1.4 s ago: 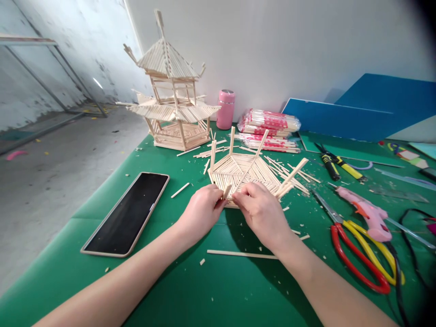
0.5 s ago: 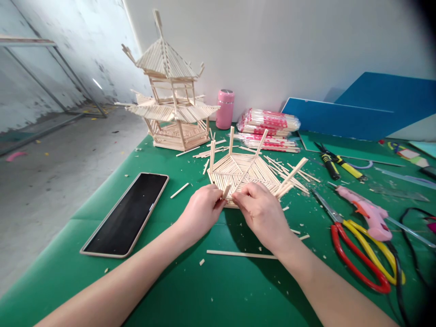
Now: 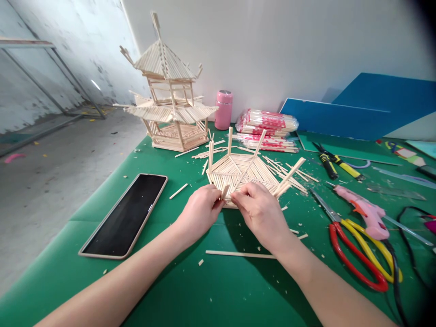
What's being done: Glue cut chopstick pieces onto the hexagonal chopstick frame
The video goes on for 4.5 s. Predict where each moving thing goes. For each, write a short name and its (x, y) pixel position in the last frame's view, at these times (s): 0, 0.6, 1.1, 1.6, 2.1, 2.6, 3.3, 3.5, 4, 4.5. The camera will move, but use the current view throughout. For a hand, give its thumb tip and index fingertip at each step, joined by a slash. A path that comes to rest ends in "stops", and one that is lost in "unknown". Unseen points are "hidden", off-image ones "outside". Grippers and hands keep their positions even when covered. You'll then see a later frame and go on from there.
left hand: (225, 201)/(227, 210) (226, 201)/(227, 210) (219, 209)/(223, 205) (209, 206)/(208, 217) (222, 200)/(223, 198) (221, 200)/(223, 208) (221, 203)/(221, 198) (213, 212)/(214, 211) (245, 257)/(243, 251) (243, 252)/(240, 260)
right hand: (237, 200)/(233, 204) (236, 200)/(233, 205) (262, 219)/(256, 215) (309, 221)/(305, 216) (285, 209)/(280, 197) (277, 203)/(271, 202) (291, 207)/(287, 194) (308, 220)/(303, 216) (284, 223)/(278, 225) (289, 225)/(280, 226)

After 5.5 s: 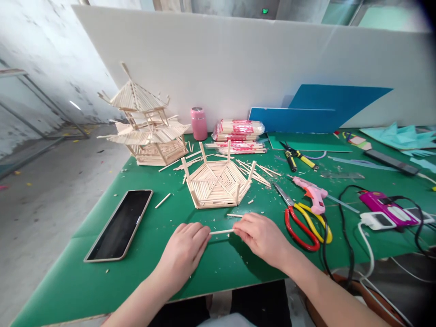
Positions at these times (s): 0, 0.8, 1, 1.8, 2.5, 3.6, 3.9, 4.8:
long wooden chopstick: (223, 232) (226, 232) (223, 228) (206, 222) stops
left hand: (208, 237)/(212, 237) (216, 234)/(219, 237) (206, 232)/(211, 234) (170, 215)/(175, 212) (184, 250)/(181, 264) (215, 233)/(218, 242) stops
right hand: (237, 230)/(235, 235) (238, 231)/(232, 233) (254, 213)/(248, 210) (251, 204)/(250, 205) (250, 202)/(252, 207) (265, 194)/(263, 191) (248, 207)/(243, 207) (246, 165)/(243, 164)

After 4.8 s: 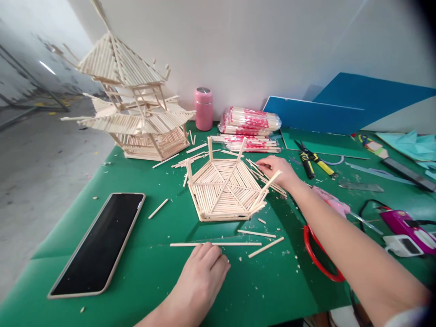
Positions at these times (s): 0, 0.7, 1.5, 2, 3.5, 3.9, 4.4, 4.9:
tiny cut chopstick piece: hidden (269, 150) (243, 268) (243, 266) (242, 255) (242, 254) (241, 264) (240, 262)
left hand: (226, 263)/(229, 268) (227, 269)/(228, 272) (241, 261)/(241, 276) (243, 266)/(246, 277) (246, 254)/(249, 266) (244, 253)/(247, 261) (244, 262)/(241, 275) (244, 261)/(243, 278)
right hand: (260, 168)/(256, 166) (270, 153)/(271, 154) (247, 270)/(246, 270) (246, 269)/(243, 269) (247, 253)/(242, 257) (247, 253)/(239, 252) (246, 267)/(235, 259) (246, 266)/(236, 259)

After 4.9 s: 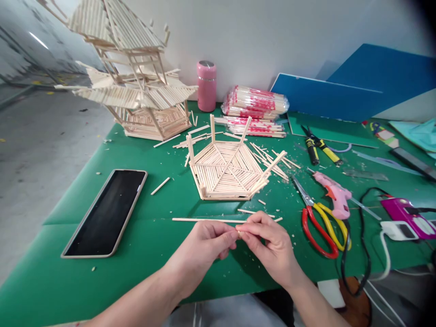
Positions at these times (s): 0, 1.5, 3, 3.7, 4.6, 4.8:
tiny cut chopstick piece: (238, 233) (238, 230) (235, 234) (231, 234) (229, 239) (230, 240)
left hand: (242, 233)/(240, 248) (241, 228)/(241, 239) (241, 231)/(238, 245) (237, 232)/(236, 242) (233, 241)/(232, 250) (232, 241)/(233, 252)
right hand: (244, 237)/(235, 231) (242, 231)/(235, 228) (240, 235)/(233, 232) (236, 235)/(231, 234) (238, 246)/(229, 237) (237, 245)/(229, 240)

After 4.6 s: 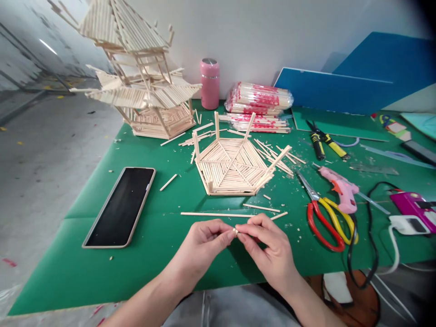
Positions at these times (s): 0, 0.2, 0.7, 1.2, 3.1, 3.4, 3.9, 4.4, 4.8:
red and yellow scissors: (326, 214) (326, 214) (326, 214) (326, 214) (401, 188) (302, 243) (268, 259) (265, 259) (263, 260)
left hand: (239, 233)/(238, 241) (238, 233)/(239, 243) (223, 234)/(225, 236) (236, 238)/(239, 245) (237, 227)/(239, 238) (234, 224)/(237, 232) (231, 228)/(233, 228) stops
right hand: (244, 238)/(235, 229) (243, 237)/(235, 232) (247, 233)/(240, 231) (246, 239)/(238, 234) (358, 190)/(364, 182) (301, 272)/(294, 224) (273, 290)/(270, 238) (270, 292)/(265, 238) (268, 291)/(264, 237)

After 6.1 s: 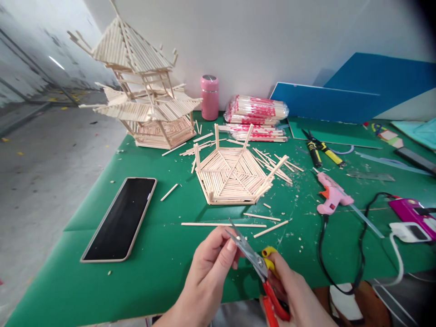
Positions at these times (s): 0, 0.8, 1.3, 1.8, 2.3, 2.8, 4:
red and yellow scissors: (266, 279) (268, 281) (270, 281) (286, 261) (278, 278) (275, 279) (317, 248)
tiny cut chopstick piece: (238, 238) (240, 248) (242, 247) (242, 241) (242, 246) (240, 248) (246, 269)
left hand: (234, 242)/(243, 249) (239, 251)/(246, 265) (242, 250)/(249, 266) (244, 238)/(244, 256) (241, 248)/(243, 256) (239, 249)/(241, 254) (248, 271)/(245, 281)
right hand: (265, 307)/(258, 258) (272, 313)/(260, 263) (270, 307)/(263, 271) (273, 267)/(279, 257) (272, 293)/(275, 265) (270, 294)/(273, 276) (306, 253)/(313, 240)

